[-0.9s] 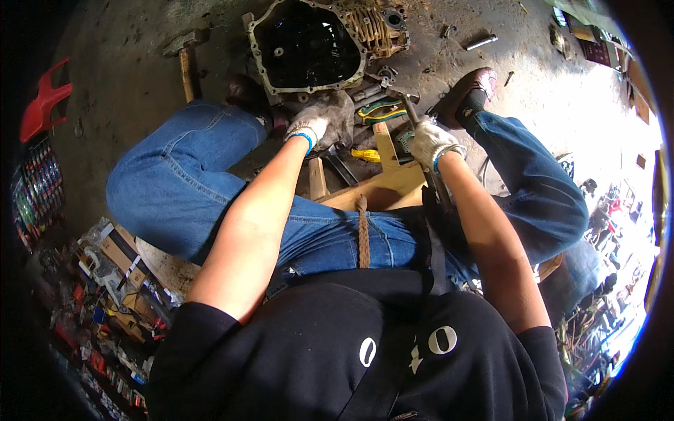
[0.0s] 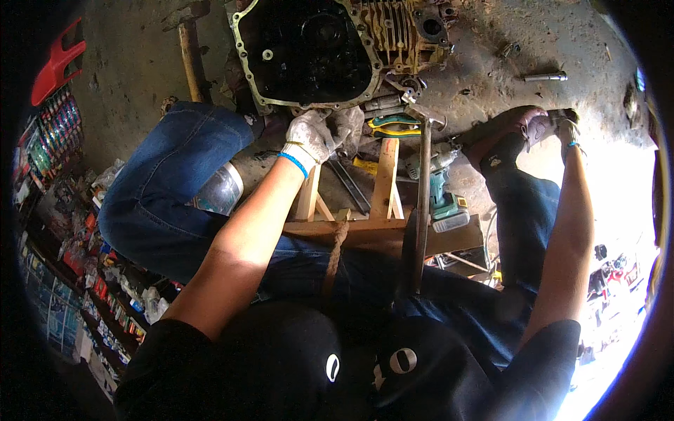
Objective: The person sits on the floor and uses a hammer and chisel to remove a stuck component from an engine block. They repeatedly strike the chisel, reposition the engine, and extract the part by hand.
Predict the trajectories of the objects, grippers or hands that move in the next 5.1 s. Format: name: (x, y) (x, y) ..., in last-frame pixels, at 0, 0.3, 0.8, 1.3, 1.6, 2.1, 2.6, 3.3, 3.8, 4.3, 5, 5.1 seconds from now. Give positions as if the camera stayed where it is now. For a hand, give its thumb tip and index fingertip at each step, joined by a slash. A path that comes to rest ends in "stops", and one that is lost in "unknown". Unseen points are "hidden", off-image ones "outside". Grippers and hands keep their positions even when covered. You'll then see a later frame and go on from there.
metal-handled claw hammer: (423, 187) (423, 187) (423, 187) (423, 187) (423, 187) (423, 187) (423, 187) (423, 187) (423, 187) (428, 194) (428, 213) (436, 228)
short dark metal chisel: (566, 115) (564, 120) (578, 99) (391, 99) (354, 131) (306, 173) (325, 185) (321, 176) (292, 122) (296, 99) (301, 93) (301, 94)
left hand: (316, 109)/(329, 103) (317, 108)/(334, 98) (321, 100)/(336, 89) (345, 107)/(355, 109) (344, 136)/(348, 127) (294, 181)/(309, 169) (314, 197)/(329, 187) (325, 188)/(340, 171) (308, 130)/(307, 117) (311, 101)/(306, 91) (315, 95)/(309, 85) (316, 96)/(309, 85)
right hand: (563, 114)/(565, 115) (552, 121)/(556, 122) (561, 95)/(566, 90) (379, 109)/(389, 92) (352, 135)/(355, 129) (338, 91)/(354, 72) (360, 77)/(367, 65) (368, 68)/(371, 71) (400, 85)/(410, 70) (415, 144)/(417, 148) (427, 133)/(431, 131) (433, 137)/(450, 119)

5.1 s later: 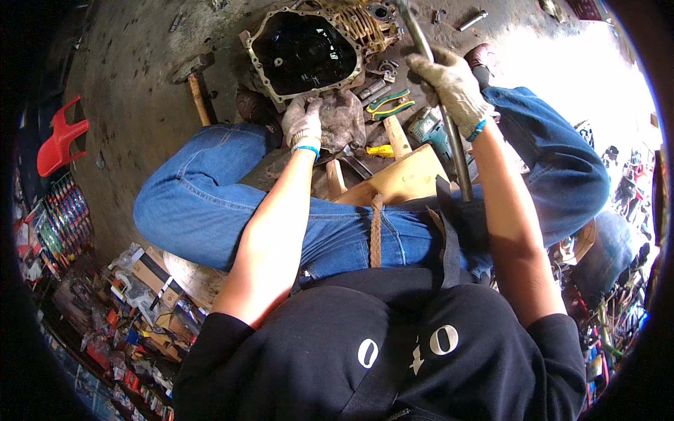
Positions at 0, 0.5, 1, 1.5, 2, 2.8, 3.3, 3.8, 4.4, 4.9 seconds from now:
metal-handled claw hammer: (440, 89) (458, 59) (414, 69) (386, 96) (318, 87) (343, 84) (376, 82) (389, 85) (399, 92) (424, 94)
short dark metal chisel: (306, 103) (308, 105) (318, 104) (331, 102) (333, 103) (327, 104) (290, 66) (295, 100) hidden hidden
left hand: (319, 100)/(311, 96) (320, 100)/(311, 96) (327, 103)/(316, 98) (336, 98)/(329, 93) (341, 97)/(333, 95) (336, 98)/(328, 94) (300, 69)/(293, 66) (308, 97)/(302, 95) (317, 103)/(315, 96) (315, 108)/(321, 102)
right hand: (410, 61)/(417, 58) (432, 50)/(434, 46) (405, 75)/(410, 74) (398, 100)/(407, 102) (344, 88)/(361, 94) (356, 91)/(374, 89) (362, 88)/(373, 95) (366, 88)/(378, 86) (372, 91)/(382, 88) (398, 85)/(404, 91)

